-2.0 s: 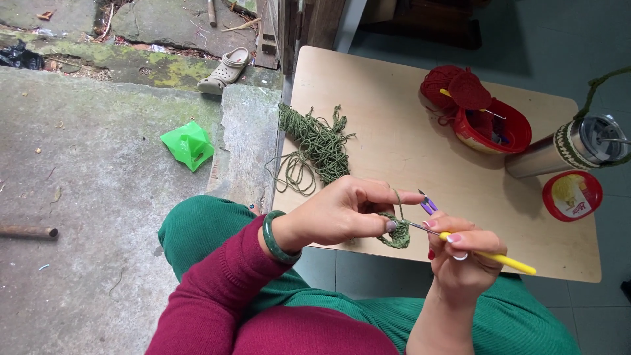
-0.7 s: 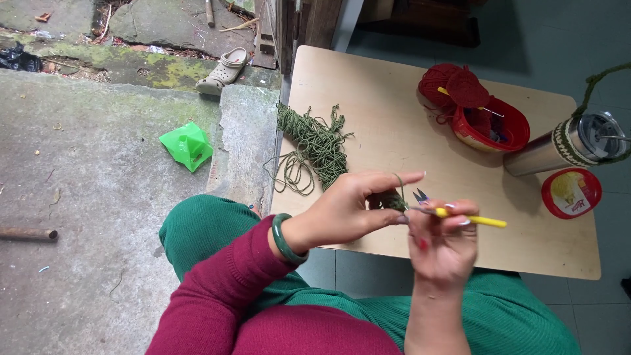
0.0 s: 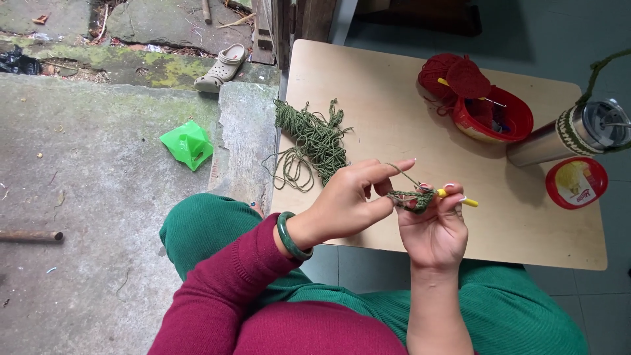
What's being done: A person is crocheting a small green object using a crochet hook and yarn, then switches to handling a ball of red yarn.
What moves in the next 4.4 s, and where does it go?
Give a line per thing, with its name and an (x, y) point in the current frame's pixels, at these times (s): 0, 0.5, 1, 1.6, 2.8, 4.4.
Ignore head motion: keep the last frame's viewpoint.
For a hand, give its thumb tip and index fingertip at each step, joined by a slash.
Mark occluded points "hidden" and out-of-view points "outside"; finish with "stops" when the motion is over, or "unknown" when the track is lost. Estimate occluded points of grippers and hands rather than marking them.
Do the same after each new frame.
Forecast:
small green crochet piece: (412, 199) (413, 194) (411, 194) (397, 192) (403, 205) (398, 208)
left hand: (392, 198)/(409, 164) (400, 197)/(407, 160) (389, 193)/(405, 165) (404, 202)/(406, 153) (414, 228)/(418, 159) (406, 198)/(413, 183)
right hand: (459, 197)/(450, 190) (459, 197)/(450, 190) (452, 193)/(443, 188) (437, 201)/(432, 193) (446, 203)/(442, 201) (426, 191)/(418, 183)

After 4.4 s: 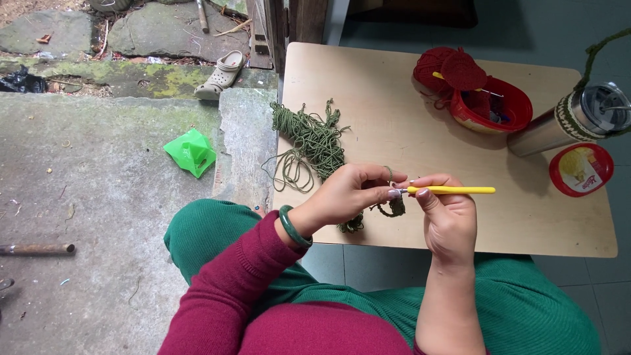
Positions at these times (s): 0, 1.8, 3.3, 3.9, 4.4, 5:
yellow-handled crochet hook: (444, 190) (395, 100) (467, 210) (451, 204) (441, 206) (445, 204)
small green crochet piece: (393, 204) (384, 136) (410, 197) (407, 203) (399, 199) (398, 202)
left hand: (400, 194)/(407, 178) (368, 127)/(370, 124) (411, 208)/(423, 164) (406, 205)/(416, 167) (406, 204)/(415, 160) (403, 205)/(411, 155)
right hand: (421, 185)/(413, 179) (479, 343)/(434, 328) (447, 204)/(451, 203) (435, 199)/(434, 194) (429, 202)/(423, 198) (434, 200)/(431, 193)

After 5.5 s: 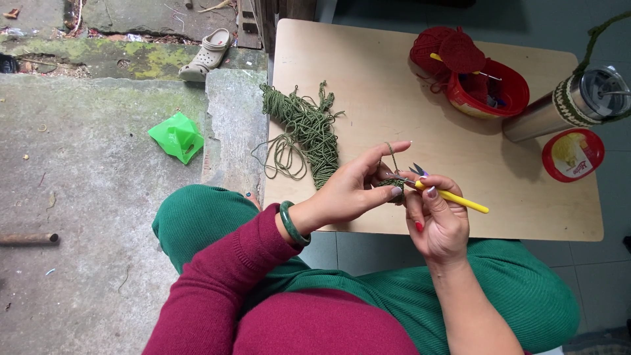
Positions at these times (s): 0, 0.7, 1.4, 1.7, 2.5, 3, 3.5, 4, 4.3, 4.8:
left hand: (399, 192)/(408, 143) (398, 198)/(407, 142) (392, 203)/(407, 144) (406, 205)/(406, 150) (396, 192)/(403, 147) (395, 179)/(401, 150) (390, 181)/(400, 148) (387, 187)/(398, 148) (388, 185)/(395, 146) (386, 187)/(400, 155)
right hand: (431, 189)/(425, 181) (425, 188)/(422, 182) (430, 190)/(430, 184) (436, 187)/(436, 184) (440, 185)/(438, 182) (438, 185)/(437, 181) (440, 187)/(438, 181) (432, 189)/(429, 185) (428, 190)/(425, 186) (427, 191)/(424, 187)

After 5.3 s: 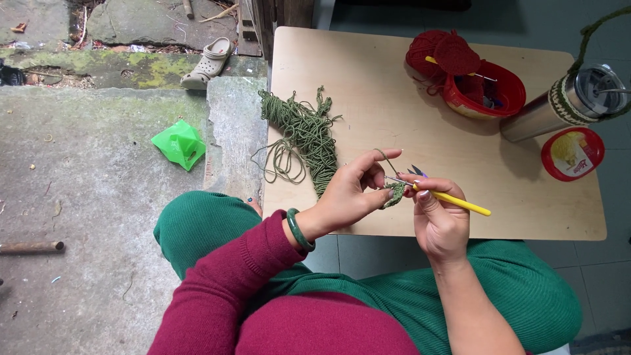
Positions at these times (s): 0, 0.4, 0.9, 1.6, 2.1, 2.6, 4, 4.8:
left hand: (392, 195)/(398, 156) (388, 193)/(398, 149) (402, 201)/(402, 152) (393, 191)/(393, 143) (392, 191)/(392, 142) (394, 192)/(391, 139) stops

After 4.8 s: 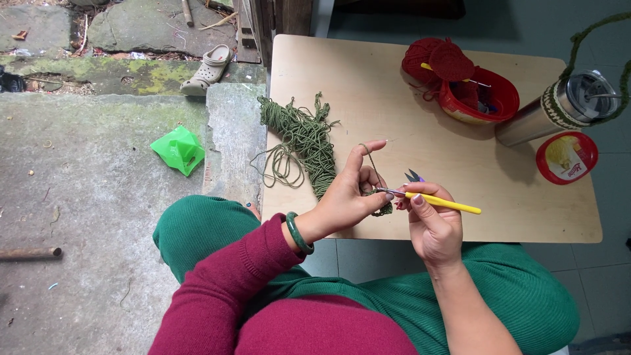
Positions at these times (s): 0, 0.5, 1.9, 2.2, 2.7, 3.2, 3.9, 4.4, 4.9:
yellow-handled crochet hook: (429, 199) (435, 198) (443, 205) (436, 205) (428, 200) (442, 200) (435, 198) (442, 199) (444, 199)
small green crochet piece: (382, 202) (381, 201) (375, 188) (386, 187) (396, 182) (404, 183) (393, 190) (398, 195) (397, 187)
left hand: (388, 196)/(383, 144) (387, 195)/(383, 145) (382, 188)/(383, 145) (379, 183)/(376, 153) (390, 196)/(389, 163) (406, 220)/(403, 208) (388, 189)/(388, 185) (388, 187)/(389, 188) (385, 177)/(391, 175)
right hand: (421, 196)/(409, 187) (426, 195)/(416, 185) (422, 197)/(419, 185) (426, 194)/(421, 182) (402, 194)/(416, 181) (413, 189)/(434, 182) (413, 191)/(422, 180) (416, 190)/(434, 184) (416, 188)/(434, 188)

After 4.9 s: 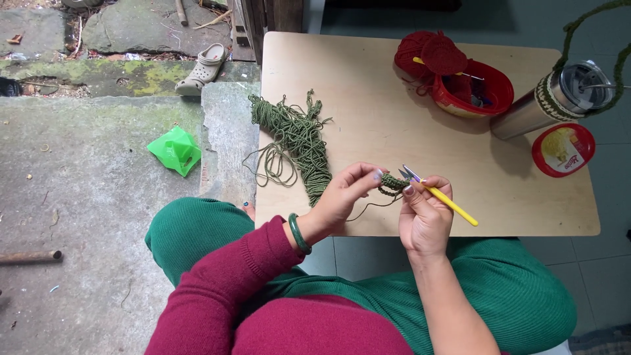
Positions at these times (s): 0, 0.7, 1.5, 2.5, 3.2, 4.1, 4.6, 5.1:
small green crochet piece: (392, 184) (379, 173) (388, 186) stops
left hand: (380, 175)/(386, 172) (367, 163)/(371, 164) (374, 170)/(382, 170) (387, 183)/(386, 179) (386, 189)/(384, 181) (378, 176)/(381, 178) stops

